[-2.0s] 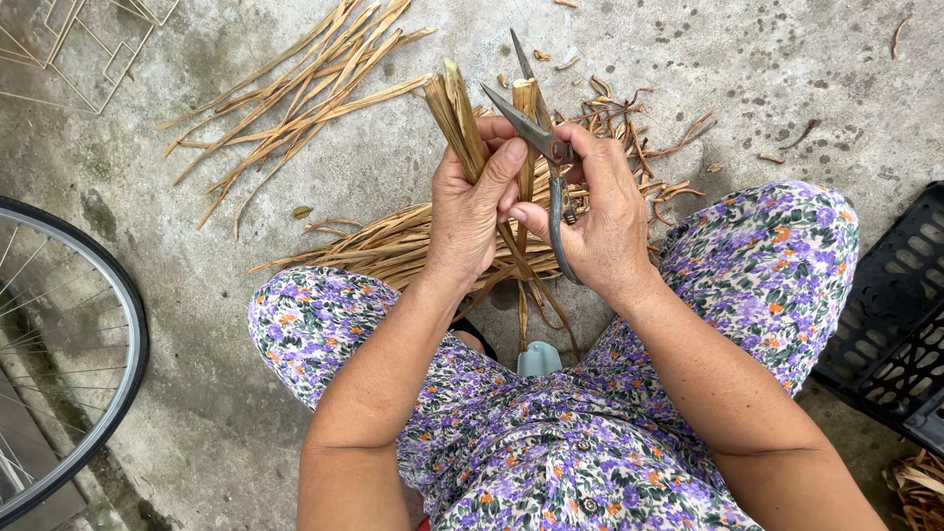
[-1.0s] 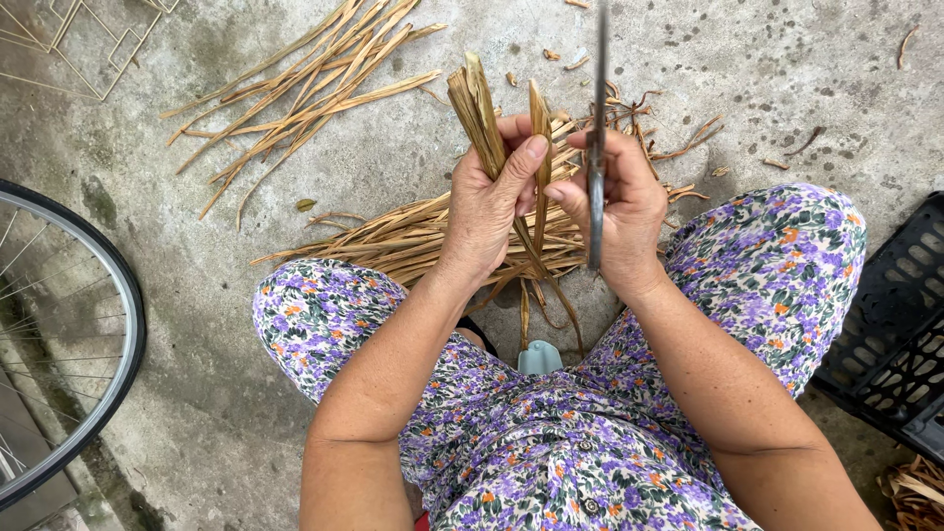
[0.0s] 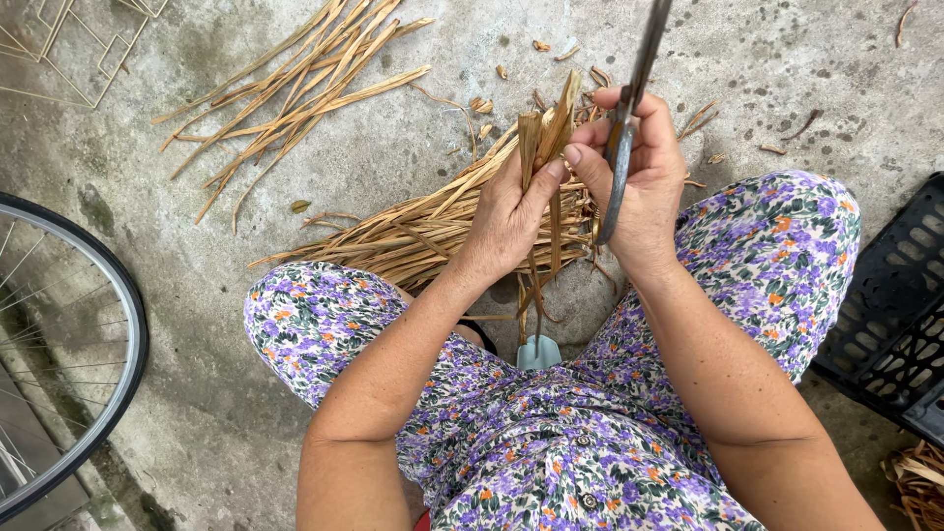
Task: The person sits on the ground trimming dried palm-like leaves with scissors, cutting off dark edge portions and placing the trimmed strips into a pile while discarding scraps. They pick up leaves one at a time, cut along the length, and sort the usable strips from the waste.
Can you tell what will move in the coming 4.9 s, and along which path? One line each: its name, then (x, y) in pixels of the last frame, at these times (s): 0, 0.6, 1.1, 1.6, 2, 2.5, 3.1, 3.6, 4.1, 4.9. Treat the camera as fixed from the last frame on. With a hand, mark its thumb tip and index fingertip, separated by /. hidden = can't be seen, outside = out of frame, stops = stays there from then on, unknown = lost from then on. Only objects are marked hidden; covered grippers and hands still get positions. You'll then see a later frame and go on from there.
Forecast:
metal scissors: (625, 112) (646, 100) (614, 120) (555, 136) (556, 140) (566, 146) (597, 126) (577, 134) (550, 146) (635, 90)
bunch of dried leaf strips: (540, 170) (536, 172) (518, 169) (495, 161) (499, 159) (496, 161) (495, 163) (476, 155) (455, 157) (208, 91)
left hand: (558, 163)/(561, 138) (571, 187)/(561, 146) (544, 160)/(545, 157) (518, 139)/(516, 140) (521, 139)/(518, 142) (523, 146)/(530, 130) (517, 147)/(527, 130) (491, 140)/(513, 135) (474, 136)/(491, 141) (186, 70)/(229, 79)
right hand: (567, 151)/(600, 103) (581, 149)/(611, 98) (558, 159)/(591, 96) (514, 200)/(561, 116) (516, 198)/(561, 128) (533, 192)/(546, 146) (558, 158)/(565, 131) (539, 178)/(551, 117) (526, 201)/(529, 138) (619, 111)/(608, 110)

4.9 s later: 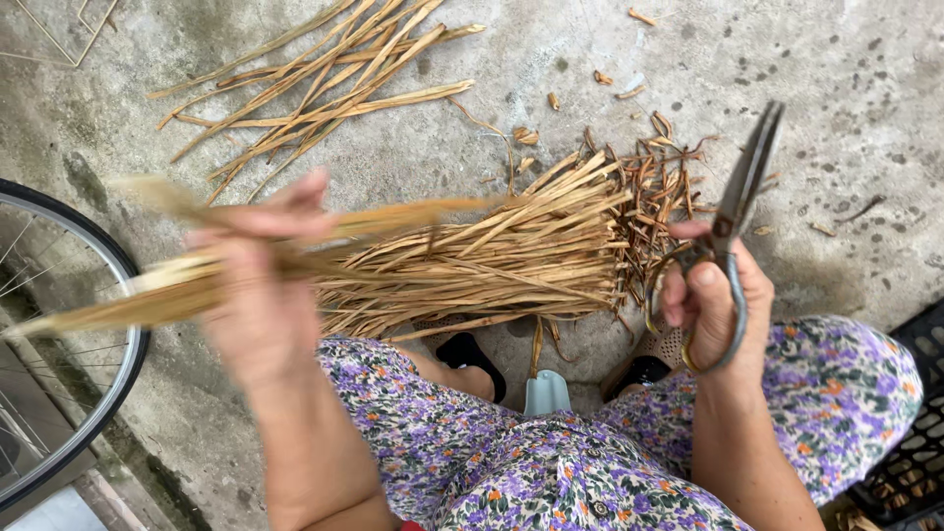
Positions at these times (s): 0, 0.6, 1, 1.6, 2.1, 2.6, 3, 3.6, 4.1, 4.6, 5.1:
metal scissors: (721, 233) (771, 261) (772, 329) (784, 342) (800, 377) (707, 259) (619, 241) (625, 298) (618, 297) (680, 310) (737, 291)
bunch of dried leaf strips: (265, 258) (278, 57) hidden hidden hidden hidden hidden hidden hidden hidden hidden
bunch of dried leaf strips: hidden hidden hidden (504, 237) (550, 224) (612, 279) (556, 230) (505, 276) (497, 275) (557, 269) (578, 317)
left hand: (244, 243)/(286, 231) (375, 56)/outside (522, 224)/(517, 193) (521, 254)/(512, 248) (564, 238)/(569, 217) (586, 311)/(605, 228) (578, 238)/(588, 216) (532, 266)/(558, 245) (532, 290)/(525, 260) (590, 283)/(582, 258) (602, 334)/(604, 291)
right hand: (703, 264)/(683, 232) (749, 289)/(729, 268) (735, 364)/(729, 317) (741, 353)/(740, 314) (704, 381)/(758, 338) (605, 290)/(656, 234) (565, 278)/(613, 216) (575, 364)/(626, 267) (584, 347)/(612, 270) (586, 336)/(659, 278) (630, 317)/(710, 263)

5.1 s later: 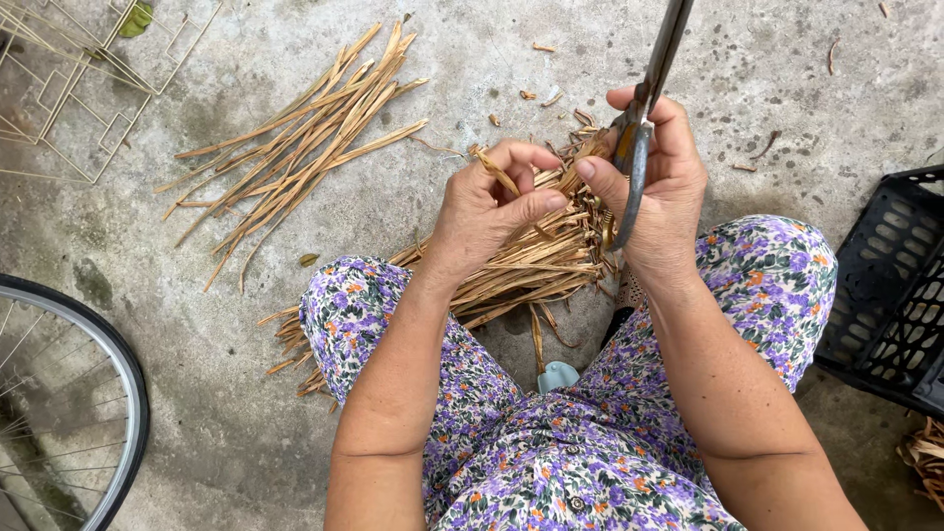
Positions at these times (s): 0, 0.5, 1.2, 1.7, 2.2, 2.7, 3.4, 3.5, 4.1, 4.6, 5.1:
metal scissors: (642, 111) (552, 161) (556, 158) (691, 121) (738, 135) (775, 117) (749, 115) (745, 110) (679, 125) (649, 136) (646, 126)
bunch of dried leaf strips: (538, 192) (492, 165) (508, 168) (142, 136) hidden hidden hidden hidden hidden hidden hidden
bunch of dried leaf strips: hidden hidden hidden hidden hidden hidden (471, 163) (465, 137) (578, 183) (558, 186) (537, 184)
left hand: (563, 202)/(554, 169) (505, 148)/(512, 140) (523, 160)/(524, 150) (126, 142)/(125, 132) unknown
right hand: (575, 167)/(617, 102) (515, 223)/(550, 139) (526, 203)/(540, 160) (656, 128)/(648, 123) (707, 135)/(700, 114) (752, 137)/(735, 119) (716, 139)/(709, 113) (708, 136)/(704, 110) (599, 160)/(630, 118) (585, 168)/(602, 138) (591, 178)/(613, 121)

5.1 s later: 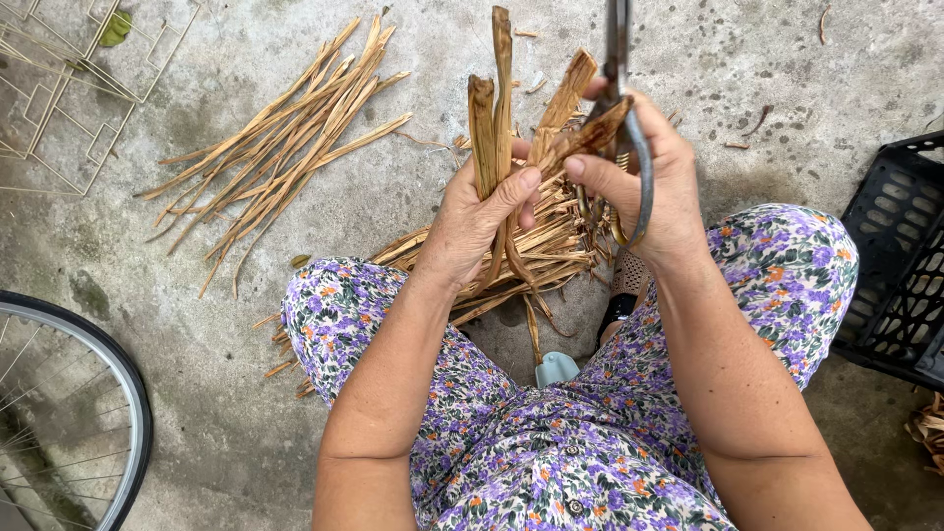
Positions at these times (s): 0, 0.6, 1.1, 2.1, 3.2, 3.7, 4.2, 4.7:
metal scissors: (619, 103) (581, 135) (568, 158) (665, 86) (527, 168) (524, 171) (596, 139) (596, 142)
bunch of dried leaf strips: (513, 170) (429, 148) (438, 150) (518, 174) (471, 170) (467, 171) (494, 176) (531, 173)
left hand: (531, 173)/(536, 154) (449, 138)/(452, 134) (463, 142)/(462, 132) (532, 182)/(537, 169) (489, 152)/(489, 142) (487, 153)/(485, 142) (512, 159)/(528, 151) (557, 195)/(539, 142)
right hand: (566, 160)/(585, 100) (555, 192)/(567, 127) (548, 205)/(551, 157) (593, 150)/(630, 86) (494, 233)/(529, 151) (494, 231)/(516, 161) (539, 175)/(569, 132) (535, 183)/(572, 132)

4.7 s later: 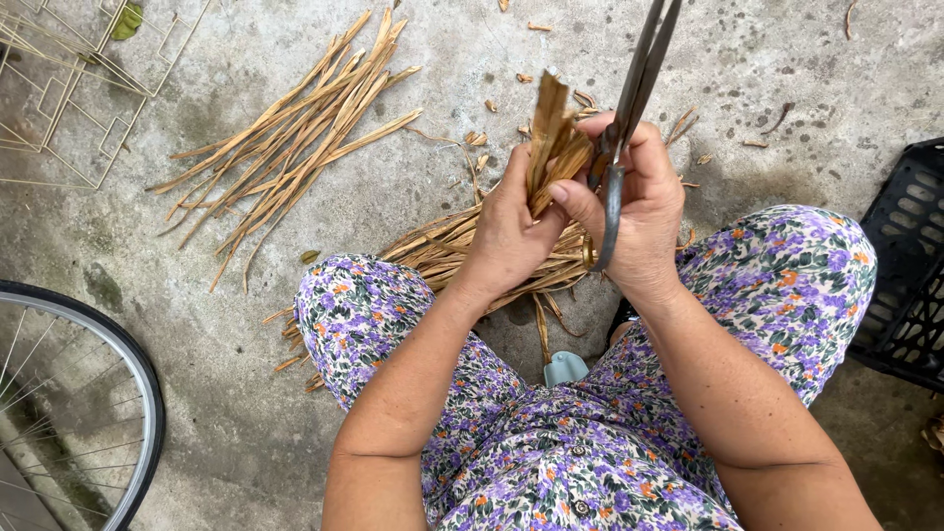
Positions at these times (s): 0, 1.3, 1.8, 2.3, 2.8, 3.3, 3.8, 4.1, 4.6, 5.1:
metal scissors: (614, 145) (622, 137) (540, 162) (540, 170) (591, 143) (611, 138) (659, 118) (680, 110) (641, 123) (548, 157)
bunch of dried leaf strips: (546, 174) (520, 180) (479, 173) (482, 173) (493, 174) (551, 174) (567, 177) (501, 182) (511, 182) (493, 175)
left hand: (571, 197)/(554, 142) (552, 186)/(548, 162) (499, 153)/(501, 143) (500, 155)/(500, 143) (512, 155)/(523, 144) (569, 191)/(546, 120) (577, 204)/(554, 118) (565, 204)/(519, 123) (542, 181)/(542, 153) (505, 156)/(513, 143)
right hand: (550, 186)/(589, 133) (559, 178)/(598, 119) (505, 235)/(545, 146) (505, 226)/(532, 156) (540, 181)/(566, 139) (552, 177)/(591, 124) (573, 161)/(620, 110) (584, 152)/(630, 110) (576, 171)/(608, 112) (505, 226)/(550, 137)

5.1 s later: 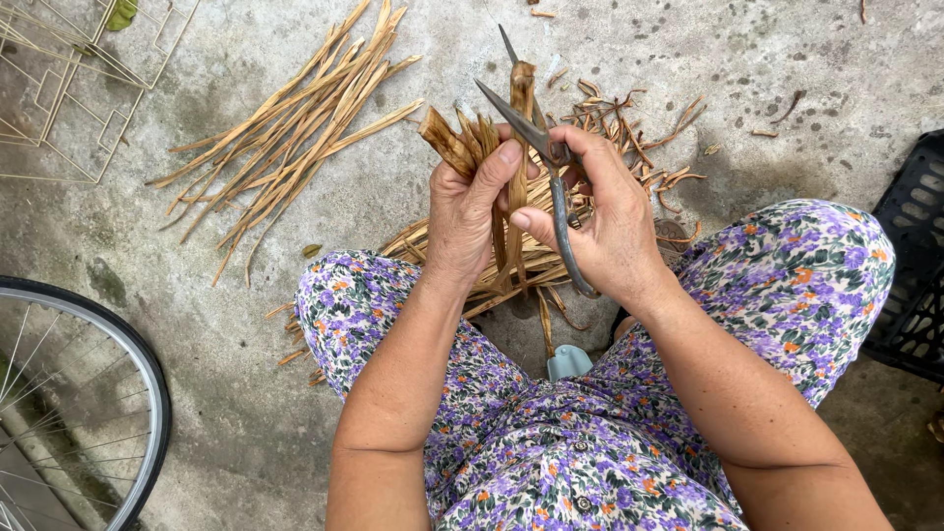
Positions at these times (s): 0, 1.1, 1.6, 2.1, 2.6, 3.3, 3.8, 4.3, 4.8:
metal scissors: (553, 152) (617, 129) (588, 152) (650, 112) (629, 131) (634, 137) (640, 131) (560, 145) (535, 159)
bunch of dried leaf strips: (496, 170) (492, 166) (517, 160) (543, 176) (537, 179) (480, 175) (517, 184) (483, 166) (476, 166)
left hand: (508, 151)/(516, 136) (505, 143)/(520, 120) (537, 152)/(526, 105) (574, 192)/(567, 129) (557, 179)/(567, 171) (515, 156)/(510, 140) (549, 174)/(550, 161) (501, 150)/(499, 135) (487, 144)/(486, 138)
right hand: (509, 223)/(555, 131) (575, 152)/(582, 132) (539, 195)/(569, 132) (578, 163)/(608, 111) (567, 171)/(600, 120) (572, 176)/(601, 115) (573, 166)/(611, 113) (521, 216)/(564, 126) (503, 223)/(547, 140)

